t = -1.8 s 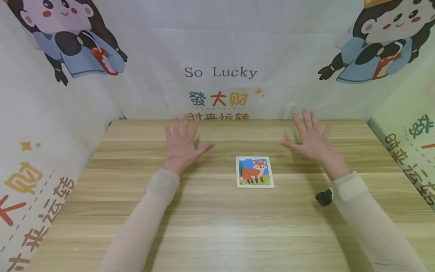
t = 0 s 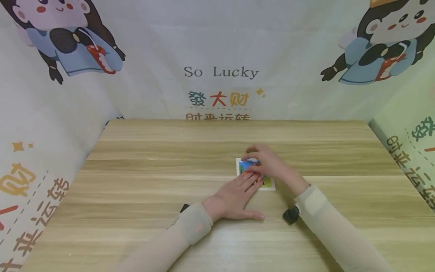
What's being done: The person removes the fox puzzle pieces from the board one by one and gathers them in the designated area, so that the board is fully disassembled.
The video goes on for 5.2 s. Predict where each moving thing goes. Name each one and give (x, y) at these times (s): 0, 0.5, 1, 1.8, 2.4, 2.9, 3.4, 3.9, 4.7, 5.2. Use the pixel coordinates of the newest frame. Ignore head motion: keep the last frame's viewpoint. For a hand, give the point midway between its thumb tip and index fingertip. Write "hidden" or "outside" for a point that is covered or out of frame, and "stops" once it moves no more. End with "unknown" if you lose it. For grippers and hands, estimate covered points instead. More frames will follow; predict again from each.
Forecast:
blue sky and treetop puzzle piece: (244, 165) (244, 165) (244, 165) (245, 164) (248, 164) (261, 150) (275, 146) (281, 147) stops
right hand: (238, 162) (236, 164) (236, 165) (236, 164) (242, 156) (256, 145) (269, 142) (274, 143) stops

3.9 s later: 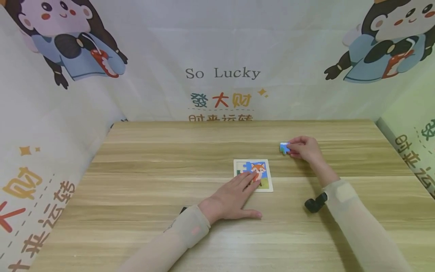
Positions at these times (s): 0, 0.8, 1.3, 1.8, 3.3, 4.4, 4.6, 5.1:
right hand: (277, 144) (278, 145) (279, 144) (279, 143) (251, 147) (238, 165) stops

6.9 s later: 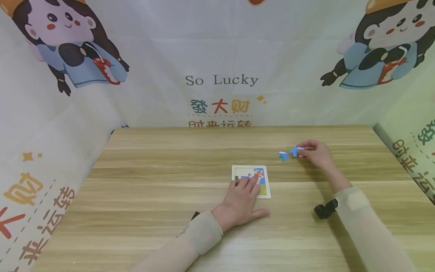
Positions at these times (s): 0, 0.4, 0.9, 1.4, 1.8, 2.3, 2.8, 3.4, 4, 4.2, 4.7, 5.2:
fox face puzzle piece: (259, 173) (259, 173) (259, 173) (259, 173) (259, 173) (259, 173) (258, 173) (259, 172) (258, 171) (257, 169) (262, 162) (288, 152)
right hand: (286, 148) (286, 152) (285, 153) (287, 150) (280, 145) (255, 156) (248, 170) (249, 169) (247, 167) (248, 167) (252, 157) (277, 145)

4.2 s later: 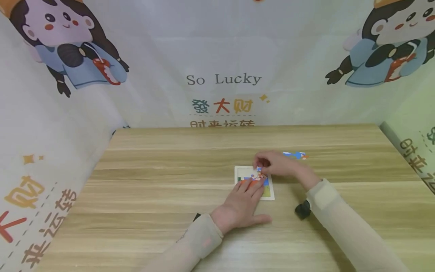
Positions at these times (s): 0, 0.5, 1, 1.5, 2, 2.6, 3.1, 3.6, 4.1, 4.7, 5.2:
fox face puzzle piece: (260, 170) (265, 163) (292, 152) (313, 152) (315, 156) stops
right hand: (251, 168) (255, 157) (281, 145) (302, 146) (304, 151) (304, 153) (303, 149) (273, 147) (234, 166) (231, 171) (230, 170)

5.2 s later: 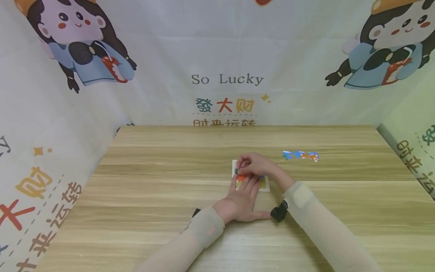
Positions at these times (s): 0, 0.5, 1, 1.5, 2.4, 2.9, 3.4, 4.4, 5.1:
green and orange fox tail puzzle piece: (239, 175) (240, 174) (240, 173) (241, 168) (277, 155) (285, 163) (286, 164) (288, 167) hidden
right hand: (232, 168) (232, 168) (232, 168) (231, 162) (266, 151) (276, 159) (278, 162) (279, 161) (260, 155)

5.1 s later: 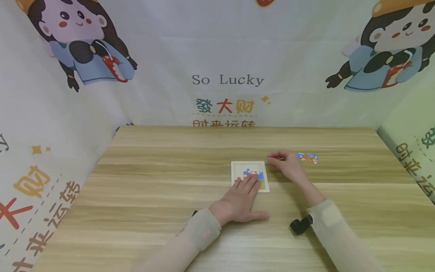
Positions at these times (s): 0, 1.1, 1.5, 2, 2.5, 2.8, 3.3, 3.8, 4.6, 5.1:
orange fox body puzzle piece: (249, 174) (249, 175) (249, 175) (250, 174) (250, 172) (252, 169) (261, 166) (274, 164) (293, 163) (300, 165)
right hand: (259, 156) (241, 166) (242, 167) (241, 166) (243, 164) (245, 160) (254, 157) (265, 155) (282, 155) (286, 156)

